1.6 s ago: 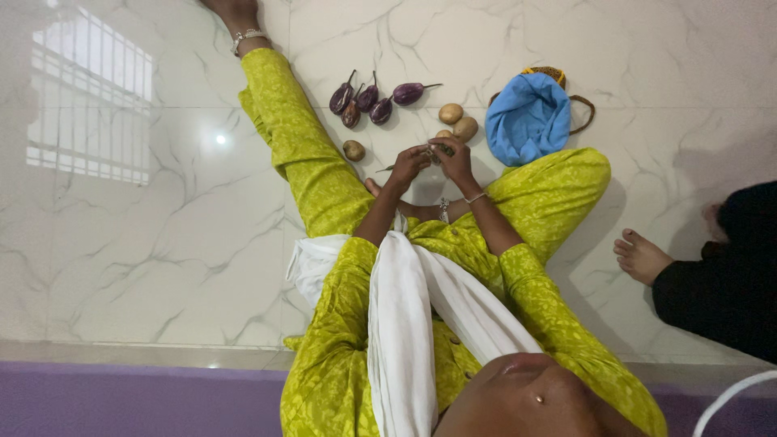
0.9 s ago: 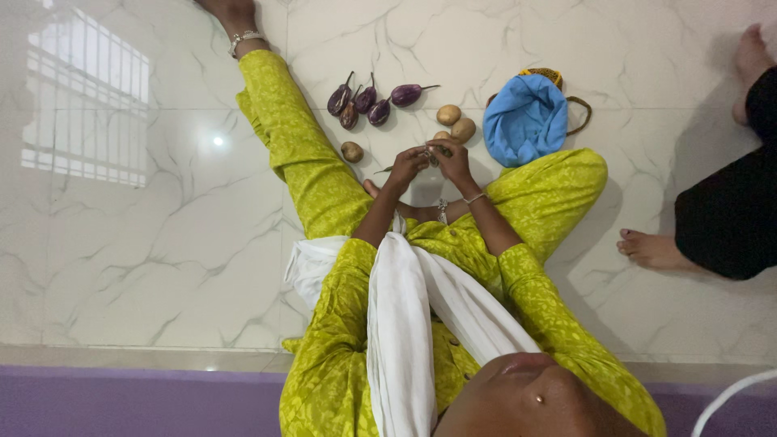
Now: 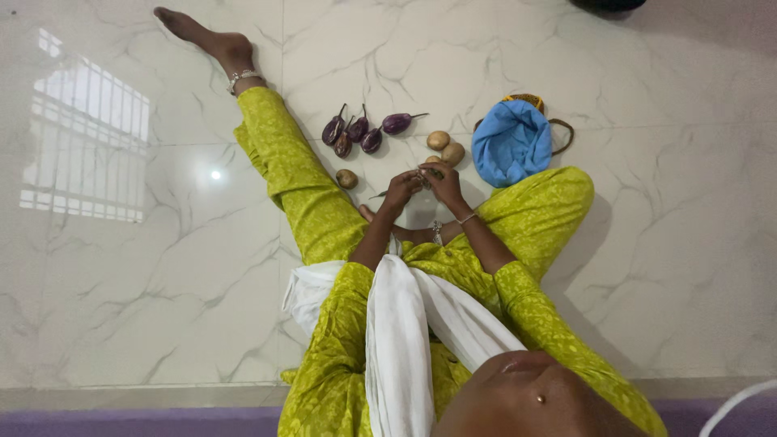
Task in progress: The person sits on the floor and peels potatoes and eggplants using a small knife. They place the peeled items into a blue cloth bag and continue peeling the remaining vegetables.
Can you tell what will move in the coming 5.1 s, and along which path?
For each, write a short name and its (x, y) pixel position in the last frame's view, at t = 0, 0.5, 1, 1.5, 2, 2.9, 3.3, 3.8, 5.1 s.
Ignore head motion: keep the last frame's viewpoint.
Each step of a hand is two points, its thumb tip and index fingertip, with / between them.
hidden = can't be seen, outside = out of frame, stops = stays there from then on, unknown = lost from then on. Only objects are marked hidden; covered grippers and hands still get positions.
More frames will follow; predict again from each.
bunch of green chilies: (429, 175) (430, 173) (430, 174) (430, 175) (429, 175) (430, 173) (430, 172) (431, 172) (472, 156)
left hand: (421, 177)/(426, 168) (422, 177)/(427, 169) (423, 177)/(428, 169) (424, 177)/(429, 168) (423, 177)/(428, 169) (423, 176)/(428, 169) (422, 176)/(426, 169) (422, 176)/(426, 170) (391, 185)/(390, 187)
right hand: (423, 171)/(421, 166) (426, 168)/(424, 162) (424, 169)/(423, 164) (423, 172)/(421, 167) (424, 170)/(422, 165) (425, 167)/(423, 162) (423, 168)/(422, 164) (424, 167)/(422, 162) (477, 144)/(478, 149)

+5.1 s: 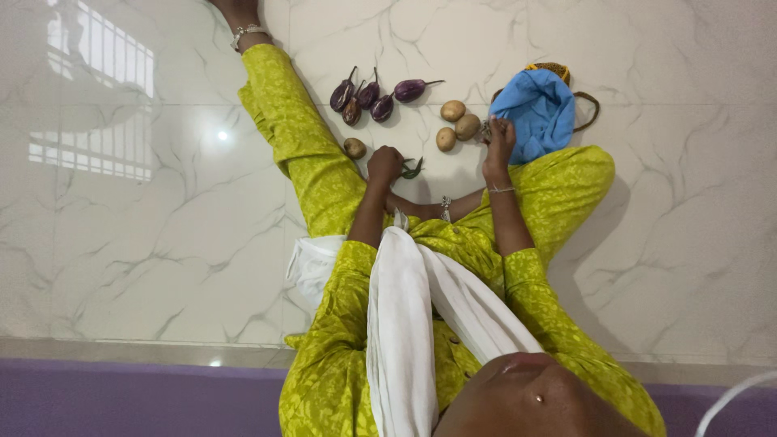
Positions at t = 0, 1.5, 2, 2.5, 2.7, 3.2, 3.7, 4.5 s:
bunch of green chilies: (487, 130) hidden (544, 114) (453, 146) (452, 146) (456, 142) (451, 143) (449, 148)
left hand: (399, 157)/(398, 160) (408, 152)/(406, 146) (423, 152)/(422, 148) (443, 157)/(444, 153) (443, 154)/(442, 149) (441, 147)/(441, 148) (436, 146)/(436, 142) (438, 152)/(443, 144)
right hand: (493, 117)/(494, 122) (532, 122)/(537, 119) (535, 104)/(544, 95) (442, 145)/(445, 135) (441, 146)/(445, 137) (453, 136)/(454, 131) (458, 135)/(458, 125) (443, 145)/(445, 138)

